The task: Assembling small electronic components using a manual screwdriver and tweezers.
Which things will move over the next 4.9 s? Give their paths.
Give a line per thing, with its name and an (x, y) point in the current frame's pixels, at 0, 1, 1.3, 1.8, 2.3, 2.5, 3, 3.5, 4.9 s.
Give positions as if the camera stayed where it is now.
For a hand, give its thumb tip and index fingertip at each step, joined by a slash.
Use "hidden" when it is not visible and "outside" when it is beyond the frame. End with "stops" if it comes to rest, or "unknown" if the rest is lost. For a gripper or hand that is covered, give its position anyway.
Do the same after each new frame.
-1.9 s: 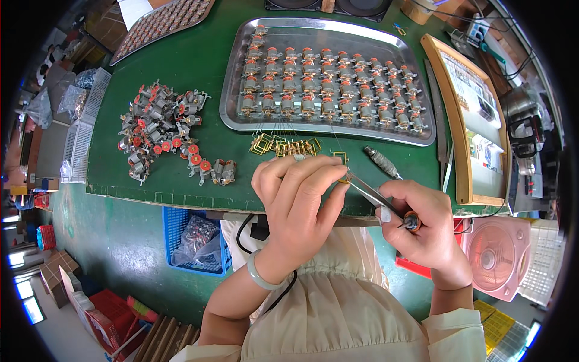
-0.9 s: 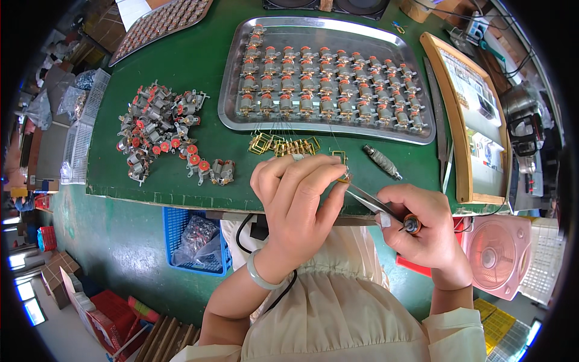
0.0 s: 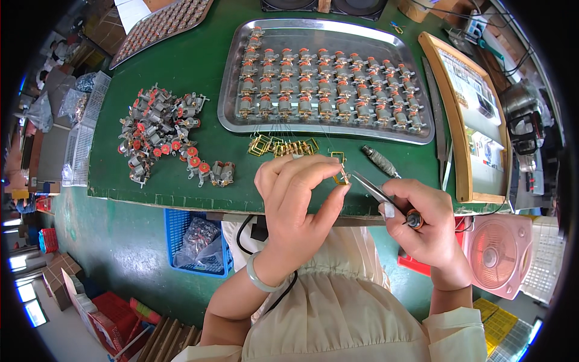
orange-handled screwdriver: (413, 220) (426, 218) (426, 209) (455, 169) (444, 194) (437, 207) (409, 249) (401, 245) (416, 226)
broad steel tweezers: (375, 191) (389, 186) (392, 184) (413, 177) stops
fine-tipped steel tweezers: (447, 168) (447, 168) (447, 168) (446, 154) (446, 146) (453, 153) (377, 211) (370, 204) (374, 206)
small square brass coil frame: (342, 176) (340, 173) (342, 173) (336, 173) (320, 184) (318, 184) (343, 194) (344, 193) (351, 190)
left hand: (337, 187)/(333, 168) (335, 183)/(332, 165) (337, 184)/(332, 165) (337, 189)/(332, 186) (323, 197)/(319, 193) (322, 198)/(316, 194) (336, 206)/(333, 201) (338, 208)/(337, 204) (339, 203)/(339, 202)
right hand: (388, 212)/(388, 192) (401, 207)/(400, 191) (403, 206)/(402, 187) (443, 161)/(450, 158) (448, 157)/(453, 159) (451, 158)/(460, 154) (403, 224)/(400, 205) (398, 221)/(392, 203) (399, 220)/(389, 202)

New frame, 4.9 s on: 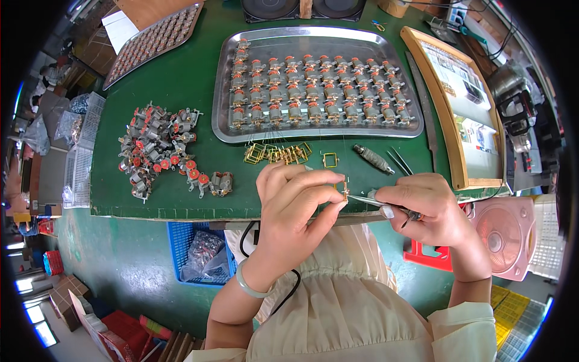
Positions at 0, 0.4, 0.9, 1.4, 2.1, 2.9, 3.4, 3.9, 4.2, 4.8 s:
orange-handled screwdriver: (413, 216) (419, 203) (442, 211) (478, 222) (468, 237) (479, 202) (479, 175) (462, 160) (449, 149) (388, 21)
fine-tipped steel tweezers: (367, 201) (372, 204) (400, 215) (452, 231) (453, 231) (467, 201) (465, 163) (449, 148) (439, 139) (439, 139)
small square brass coil frame: (346, 188) (350, 192) (385, 199) (400, 183) (421, 184) (428, 184) (422, 175) (424, 165) (420, 148) (381, 27)
left hand: (336, 202)/(334, 201) (340, 205)/(339, 204) (370, 207)/(367, 207) (394, 196)/(392, 195) (411, 194)/(412, 192) (418, 194)/(422, 191) (413, 187)/(417, 182) (413, 172)/(416, 169) (408, 162)/(411, 155) (320, 176)/(315, 162)
right hand: (395, 212)/(383, 196) (396, 215)/(380, 198) (416, 224)/(402, 212) (452, 236)/(448, 222) (461, 244)/(454, 234) (476, 208)/(480, 206) (474, 176)/(474, 171) (436, 162)/(435, 157) (425, 156)/(423, 151) (386, 25)/(391, 25)

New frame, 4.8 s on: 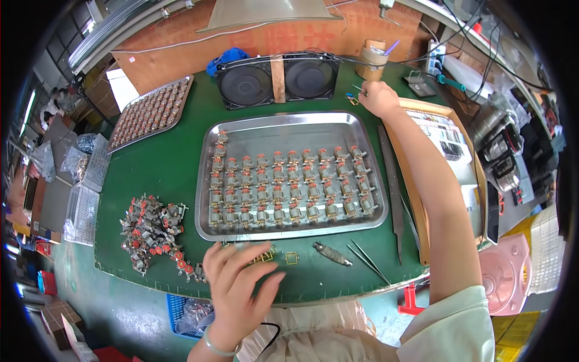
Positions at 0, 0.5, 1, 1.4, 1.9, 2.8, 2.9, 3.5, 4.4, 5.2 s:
orange-handled screwdriver: (363, 91) (381, 102) (278, 293) (221, 265) (232, 279) (256, 300) (257, 300) (266, 300) (281, 286) hidden
gray metal component with orange cap: (204, 271) (204, 271) (204, 271) (204, 271) (215, 293) (229, 295) (230, 296) (243, 297) (244, 284) (256, 285)
left hand: (277, 276)/(270, 268) (206, 282)/(202, 278) (202, 282)/(196, 262) (204, 278)/(201, 266) (220, 295)/(212, 271) (228, 299)/(239, 275) (228, 299)/(241, 275) (243, 301)/(249, 283) (241, 290)/(237, 275) (249, 286)/(246, 278)
right hand: (361, 97)/(366, 94) (371, 113)/(378, 114) (265, 297)/(254, 283) (216, 278)/(224, 261) (214, 299)/(215, 285) (241, 291)/(232, 287) (241, 293)/(232, 288) (256, 302)/(249, 294) (262, 288)/(254, 279) (272, 278)/(263, 276)

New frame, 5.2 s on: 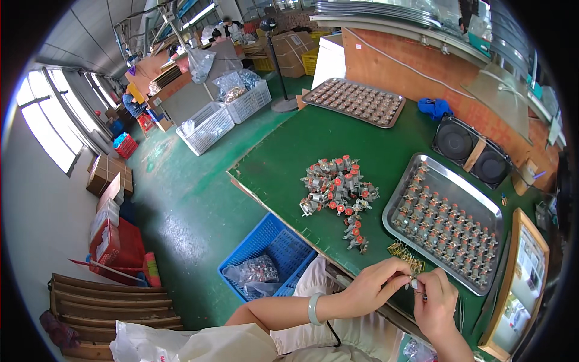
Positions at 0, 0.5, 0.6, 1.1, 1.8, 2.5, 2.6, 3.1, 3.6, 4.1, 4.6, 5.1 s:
orange-handled screwdriver: hidden hidden hidden hidden hidden (453, 297) (454, 299) (443, 292) (456, 298) (444, 320) (441, 316) (444, 303)
gray metal component with orange cap: (410, 281) (403, 282) (411, 285) (417, 287) (410, 289) (410, 285) (409, 288) (403, 285) (409, 292) stops
gray tape-wrapped hand tool: (450, 296) (450, 296) (450, 296) (455, 292) (464, 286) (438, 282) (439, 283) (430, 282) (439, 291) (433, 308) (430, 307) (429, 298)
left hand: (406, 279)/(406, 272) (406, 281)/(407, 276) (410, 283)/(411, 278) (417, 283)/(415, 280) (407, 285)/(409, 281) (408, 284)/(409, 279) (407, 284)/(408, 280) (404, 281)/(405, 278) (408, 288)/(410, 284) stops
right hand: (418, 284)/(421, 277) (463, 302)/(470, 290) (460, 309)/(468, 298) (457, 307)/(463, 296) (463, 292)/(467, 278) (437, 293)/(443, 278) (436, 293)/(442, 279) (428, 289)/(436, 274) (441, 293)/(446, 287) (432, 314)/(441, 301) (436, 310)/(440, 299) (433, 298)/(440, 291)

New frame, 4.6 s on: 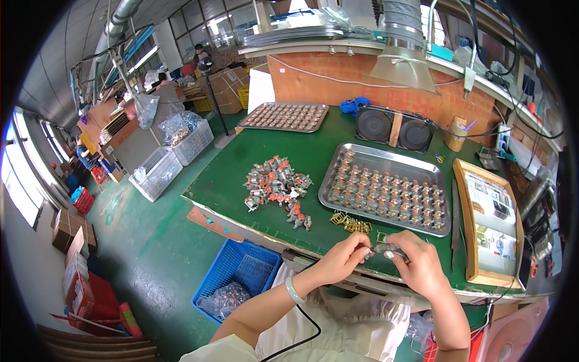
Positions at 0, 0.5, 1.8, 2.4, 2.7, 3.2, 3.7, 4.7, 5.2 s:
orange-handled screwdriver: (404, 257) (404, 248) (433, 245) (407, 248) (402, 246) (403, 248) (403, 248) (394, 265) (387, 271)
small square brass coil frame: (381, 237) (381, 237) (381, 237) (385, 234) (377, 249) (374, 247) (373, 246) (367, 241) (364, 237)
gray metal component with orange cap: (367, 254) (367, 253) (318, 239) (349, 245) (369, 248) (372, 247) (372, 247) (368, 243) (364, 238)
gray tape-wrapped hand tool: (385, 249) (384, 246) (423, 246) stops
left hand: (367, 250)/(367, 247) (365, 249)/(365, 246) (315, 241)/(318, 230) (341, 243)/(345, 237) (364, 244)/(364, 238) (366, 243)/(368, 238) (365, 242)/(366, 237) (366, 248)/(364, 238) (357, 237)/(361, 224)
right hand: (397, 255)/(394, 241) (391, 247)/(394, 239) (422, 243)/(428, 235) (390, 247)/(393, 216) (384, 249)/(383, 230) (382, 246)/(385, 230) (381, 245)/(386, 227) (387, 278)/(394, 253) (382, 276)/(390, 261)

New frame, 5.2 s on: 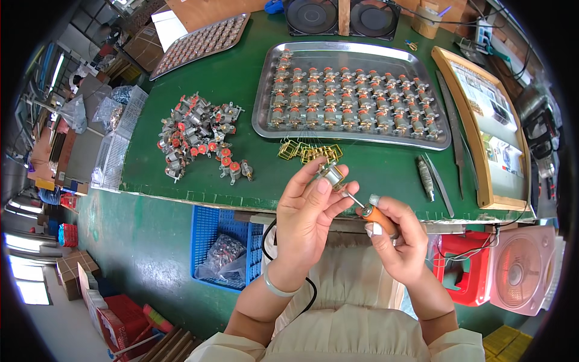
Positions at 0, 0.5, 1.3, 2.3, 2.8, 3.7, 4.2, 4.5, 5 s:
orange-handled screwdriver: (376, 218) (373, 221) (374, 220) (381, 145) (387, 143) (387, 144) (386, 151) (415, 166) (417, 188)
small square brass coil frame: (330, 176) (330, 175) (328, 179) (353, 189) (358, 188) (360, 185) (358, 186) (347, 179) (359, 195)
gray metal component with orange cap: (331, 176) (331, 177) (329, 180) (354, 189) (359, 188) (359, 185) (358, 186) (346, 179) (358, 194)
left hand: (320, 180)/(322, 155) (322, 185)/(317, 156) (317, 189)/(309, 158) (351, 198)/(356, 176) (352, 195)/(357, 176) (355, 193)/(359, 174) (355, 194)/(359, 175) (342, 188)/(349, 167) (341, 180)/(357, 169)
right hand: (370, 225)/(378, 203) (391, 206)/(363, 212) (394, 203)/(369, 218) (392, 152)/(386, 108) (389, 145)/(388, 109) (387, 135)/(383, 100) (367, 123)/(395, 149) (412, 150)/(413, 151) (386, 181)/(382, 173)

